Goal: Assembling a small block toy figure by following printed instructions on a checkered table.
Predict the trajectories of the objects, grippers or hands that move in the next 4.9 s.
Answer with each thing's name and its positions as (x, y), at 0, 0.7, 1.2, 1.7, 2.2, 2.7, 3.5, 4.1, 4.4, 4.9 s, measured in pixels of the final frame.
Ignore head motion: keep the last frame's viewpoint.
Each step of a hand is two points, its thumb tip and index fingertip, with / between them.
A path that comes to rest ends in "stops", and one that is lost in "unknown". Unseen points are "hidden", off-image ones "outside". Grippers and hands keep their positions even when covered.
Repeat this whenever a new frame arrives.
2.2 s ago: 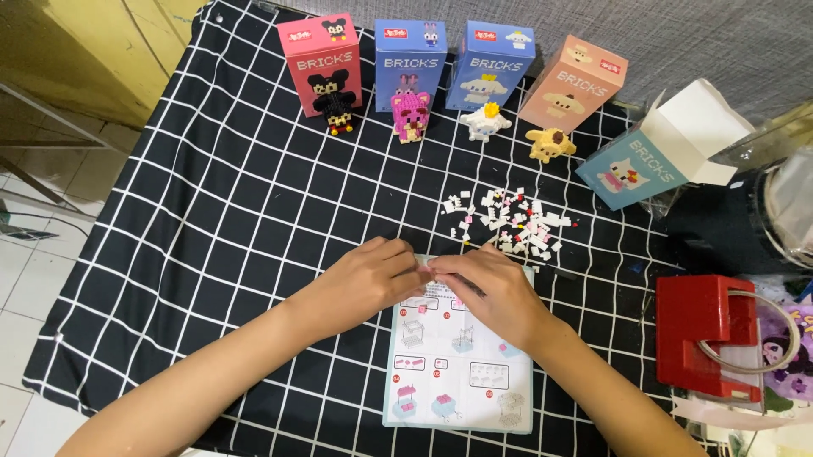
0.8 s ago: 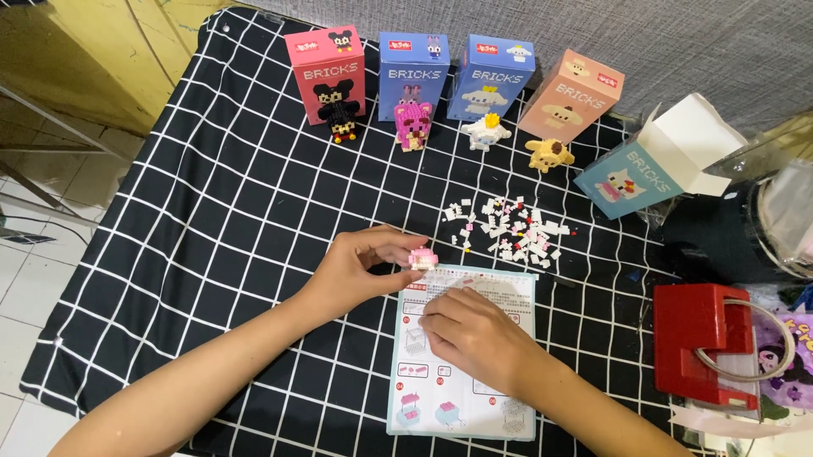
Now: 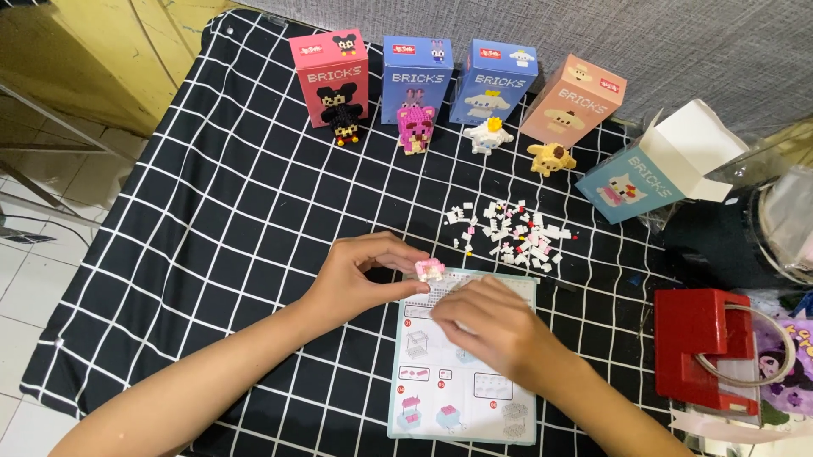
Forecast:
partly built pink and white brick figure: (429, 269) (432, 296) (437, 295) (436, 277) (439, 281) (443, 282) (438, 296) (441, 317) (410, 255) (414, 266)
left hand: (425, 294)/(430, 257) (430, 318)/(440, 278) (431, 317)/(438, 283) (429, 293)/(435, 262) (428, 291)/(438, 267) (438, 304)/(442, 266) (432, 315)/(436, 285) (433, 329)/(441, 308) (416, 270)/(413, 246) (424, 283)/(421, 252)
right hand: (438, 326)/(435, 324) (444, 309)/(446, 300) (446, 308)/(444, 301) (439, 304)/(447, 282) (445, 298)/(450, 283) (451, 298)/(448, 277) (443, 314)/(447, 291) (446, 326)/(449, 310) (510, 280)/(500, 274) (561, 244)/(558, 246)

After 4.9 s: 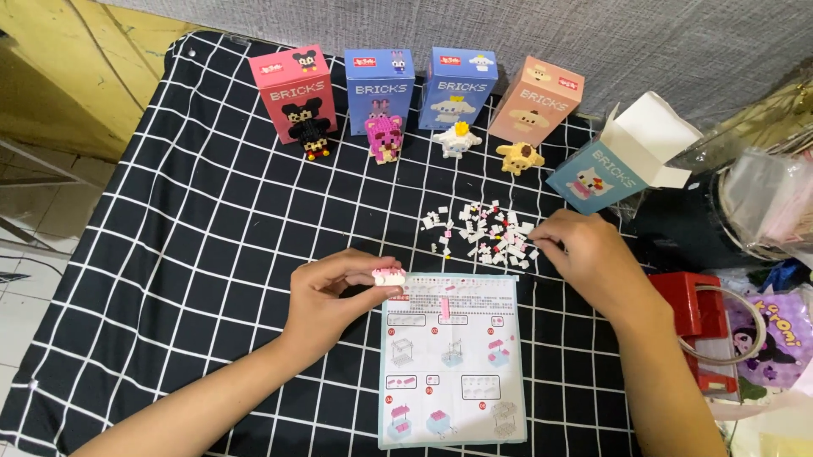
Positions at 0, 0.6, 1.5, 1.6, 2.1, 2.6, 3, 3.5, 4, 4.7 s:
partly built pink and white brick figure: (389, 275) (390, 281) (410, 302) (408, 304) (409, 307) (410, 311) stops
left hand: (400, 291)/(394, 261) (403, 295)/(398, 265) (415, 315)/(415, 287) (416, 322)/(411, 288) (411, 320)/(413, 295) (411, 321)/(415, 297) (409, 321)/(415, 299) (410, 326)/(417, 305) stops
right hand: (535, 241)/(532, 243) (461, 244)/(450, 239) (429, 305)/(423, 295) (428, 307)/(421, 296) (426, 304)/(418, 297) (425, 308)/(421, 302) (425, 307)/(421, 305) (426, 309)/(424, 305) (428, 305)/(422, 303) (429, 314)/(440, 289)

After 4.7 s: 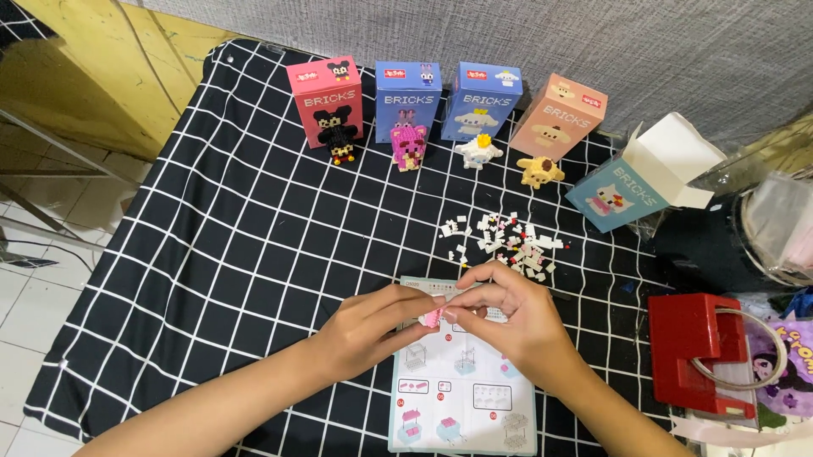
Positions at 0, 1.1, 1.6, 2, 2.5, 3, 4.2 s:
partly built pink and white brick figure: (432, 316) (432, 319) (434, 314) (435, 293) (441, 302) (439, 316) (434, 306)
left hand: (433, 330)/(439, 303) (435, 335)/(443, 308) (440, 339)/(442, 294) (430, 306)/(438, 276) (426, 315)/(434, 280) (431, 328)/(439, 305) (434, 324)/(440, 290)
right hand: (446, 317)/(458, 294) (443, 320)/(458, 294) (446, 315)/(453, 300) (457, 292)/(443, 278) (445, 314)/(442, 296) (443, 326)/(442, 308) (444, 323)/(443, 299)

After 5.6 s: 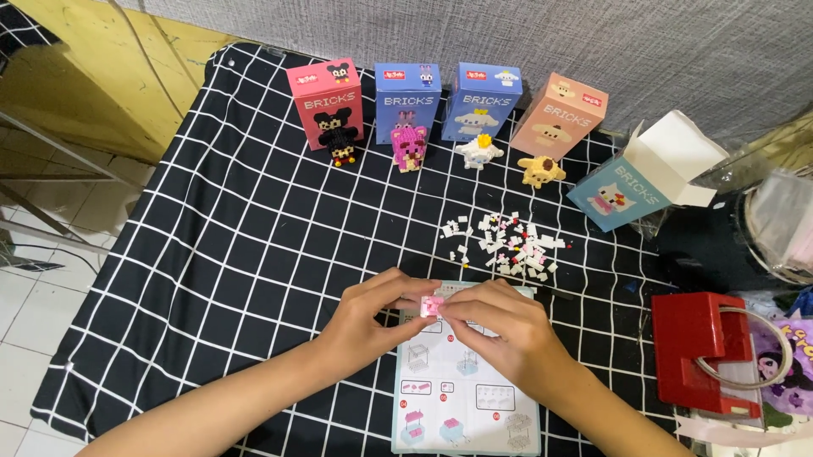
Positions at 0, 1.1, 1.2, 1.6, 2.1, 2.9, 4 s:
left hand: (434, 324)/(441, 284) (437, 323)/(441, 300) (437, 324)/(441, 301) (440, 332)/(444, 310) (434, 314)/(441, 287) (431, 314)/(435, 276) (437, 312)/(440, 279)
right hand: (444, 324)/(439, 311) (450, 308)/(441, 300) (447, 310)/(442, 299) (442, 318)/(437, 302) (442, 319)/(439, 297) (445, 305)/(439, 290) (446, 311)/(438, 285)

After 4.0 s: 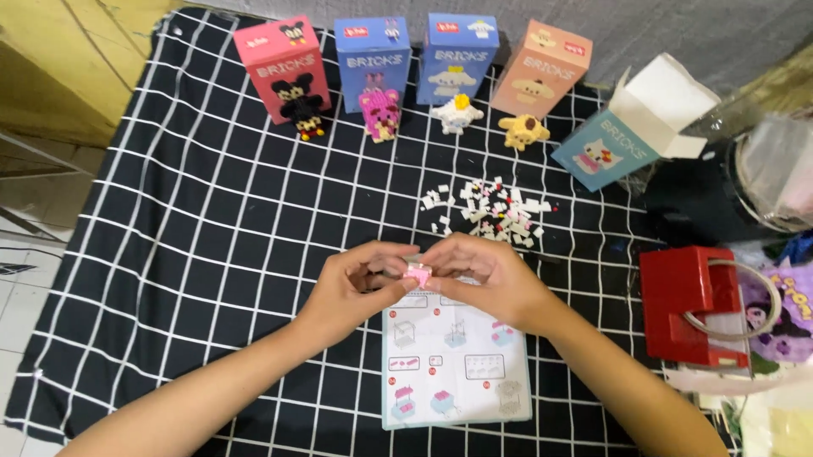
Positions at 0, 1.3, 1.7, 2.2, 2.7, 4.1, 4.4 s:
partly built pink and white brick figure: (418, 273) (465, 303) (460, 295) (436, 303) (433, 299) stops
left hand: (418, 287)/(420, 253) (481, 312)/(469, 338) (467, 298)/(453, 319) (439, 319)/(445, 304) (434, 314)/(434, 288) (430, 310)/(429, 285) (425, 310)/(425, 287)
right hand: (427, 285)/(418, 259) (467, 304)/(465, 324) (459, 312)/(460, 279) (436, 321)/(440, 302) (505, 212)/(502, 211) (497, 221)/(500, 220) (482, 247)/(477, 250)

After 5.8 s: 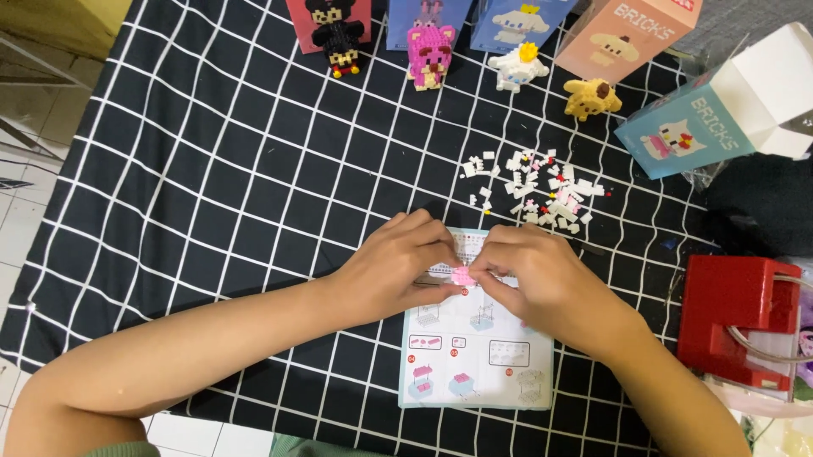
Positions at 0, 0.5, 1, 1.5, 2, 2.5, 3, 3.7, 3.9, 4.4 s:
partly built pink and white brick figure: (462, 275) (464, 277) (463, 278) (466, 279) (466, 276) (463, 271) (457, 259) (455, 251) stops
left hand: (455, 289)/(453, 268) (454, 289)/(451, 268) (454, 291)/(453, 270) (457, 291)/(457, 269) (458, 291)/(460, 266) (455, 284)/(458, 262) (453, 274)/(455, 253) (451, 263)/(454, 243) (452, 266)/(457, 249) (458, 265)/(462, 241)
right hand: (480, 272)/(483, 282) (480, 277)/(492, 288) (470, 280)/(466, 285) (549, 173)/(540, 169) (544, 171)/(537, 169) (539, 179)/(532, 173) (475, 269)/(459, 260) (475, 258)/(459, 235) (477, 261)/(459, 238) (479, 259)/(468, 234)

